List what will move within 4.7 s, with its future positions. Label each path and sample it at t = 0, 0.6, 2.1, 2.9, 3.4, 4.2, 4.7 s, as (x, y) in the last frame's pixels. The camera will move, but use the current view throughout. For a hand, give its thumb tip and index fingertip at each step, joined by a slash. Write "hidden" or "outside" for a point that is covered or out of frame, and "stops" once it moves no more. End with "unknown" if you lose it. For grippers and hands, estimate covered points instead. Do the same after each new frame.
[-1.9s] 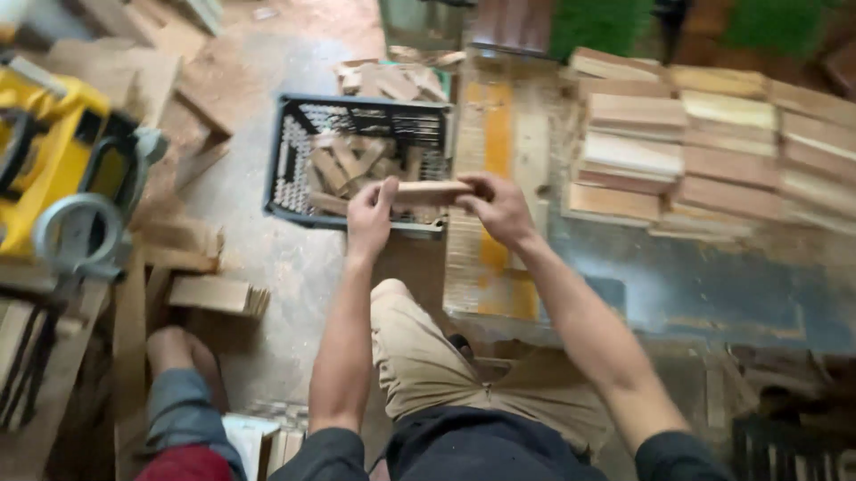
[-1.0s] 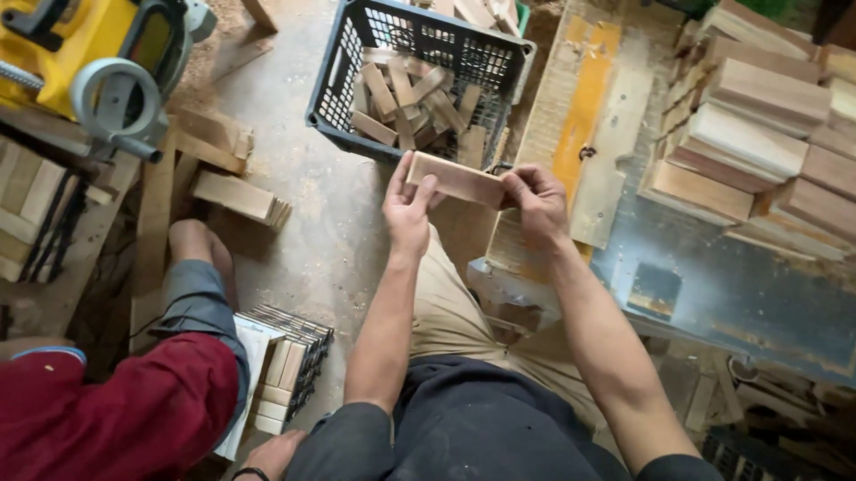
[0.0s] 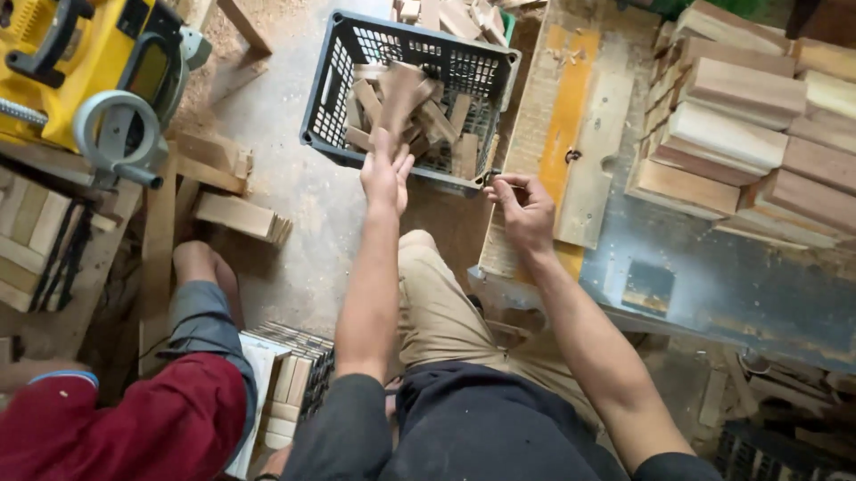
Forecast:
light tan wooden slat: (686, 187) (686, 187) (527, 203) (542, 144) (554, 98) (566, 86) (511, 208)
left hand: (378, 130)/(375, 143) (636, 204)/(635, 170) (513, 219)/(509, 193) (527, 154)/(527, 127) (539, 107)/(535, 84) (556, 113)/(543, 99) (497, 209)/(476, 178)
right hand: (497, 181)/(499, 177) (705, 222)/(743, 209) (538, 222)/(550, 202) (556, 157)/(560, 142) (563, 108)/(570, 93) (572, 158)/(595, 141) (531, 227)/(539, 205)

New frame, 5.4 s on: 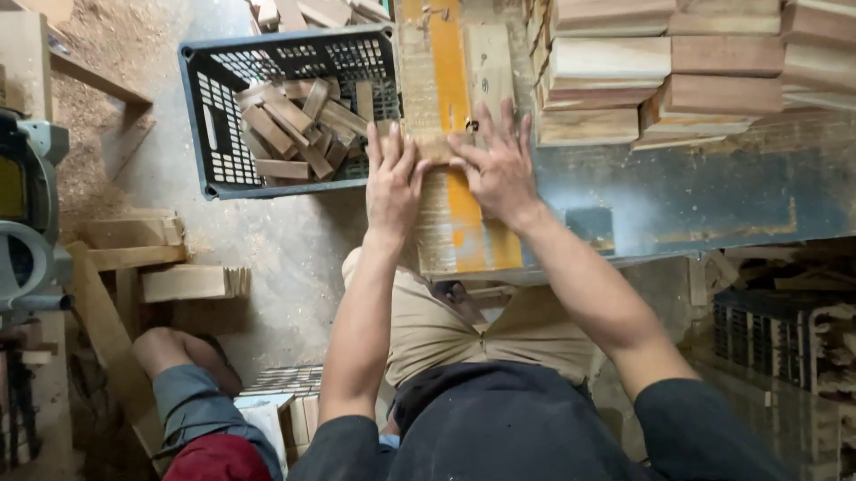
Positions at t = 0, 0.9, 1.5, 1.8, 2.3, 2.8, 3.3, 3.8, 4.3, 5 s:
light tan wooden slat: (436, 148) (434, 104) (419, 40) (406, 92) (388, 179) (381, 208) (381, 213) (396, 207) (383, 184) (392, 179)
left hand: (432, 160)/(414, 136) (423, 116)/(407, 91) (418, 62)/(401, 32) (398, 101)/(393, 89) (325, 204)/(325, 178) (328, 215)/(314, 192) (329, 213)/(317, 192) (368, 222)/(351, 198) (338, 209)/(321, 192) (352, 212)/(326, 186)
right hand: (448, 161)/(445, 138) (446, 116)/(441, 92) (434, 52)/(433, 29) (432, 93)/(419, 73) (424, 178)/(429, 150) (414, 206)/(418, 202) (416, 223)/(416, 213) (416, 203)/(421, 198) (426, 202)/(426, 160) (434, 182)/(437, 155)

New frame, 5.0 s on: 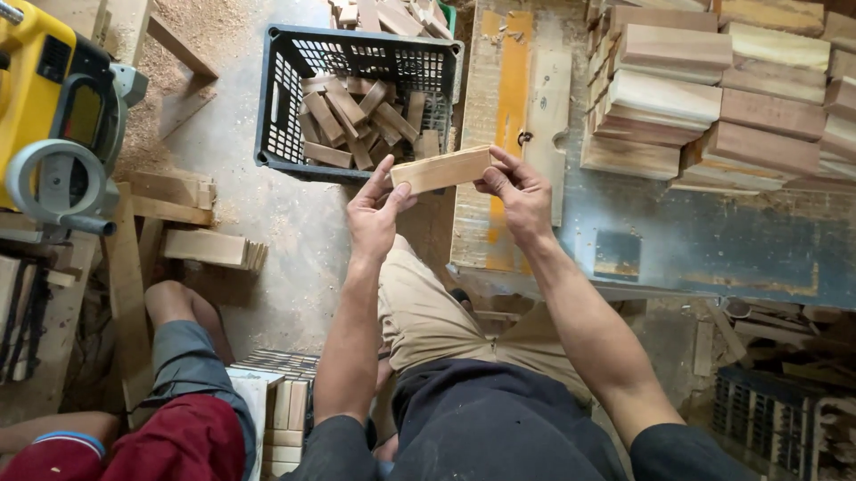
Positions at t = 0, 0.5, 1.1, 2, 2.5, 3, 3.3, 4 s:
light tan wooden slat: (441, 170) (437, 163) (359, 111) (374, 148) stops
pale streaked wooden slat: (630, 158) (630, 158) (630, 158) (630, 158) (636, 149) (557, 151) (476, 162) (493, 178)
left hand: (405, 186)/(387, 158) (396, 173)/(384, 154) (337, 133)/(320, 127) (607, 175)/(592, 126) (615, 180)/(604, 131) (528, 164)/(518, 129) (453, 183)/(432, 152) (485, 191)/(485, 167)
right hand: (488, 170)/(495, 147) (482, 166)/(502, 135) (456, 164)/(457, 150) (662, 182)/(694, 163) (653, 189)/(687, 164) (583, 178)/(612, 151) (515, 180)/(526, 156) (502, 191)/(512, 172)

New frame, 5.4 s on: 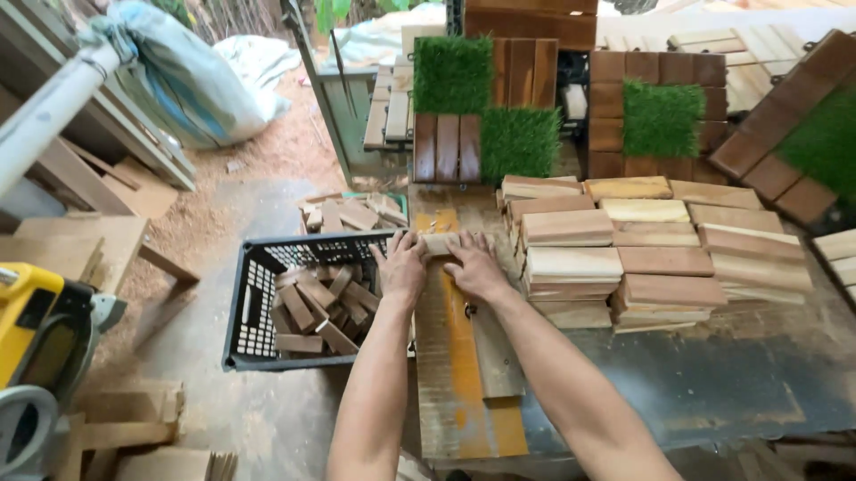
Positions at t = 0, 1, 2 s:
pale streaked wooden slat: (440, 244) (430, 385) (446, 314)
left hand: (431, 256)/(426, 240) (436, 395)/(378, 367) (433, 329)/(434, 312)
right hand: (443, 266)/(444, 242) (458, 399)/(467, 379) (457, 326)/(458, 313)

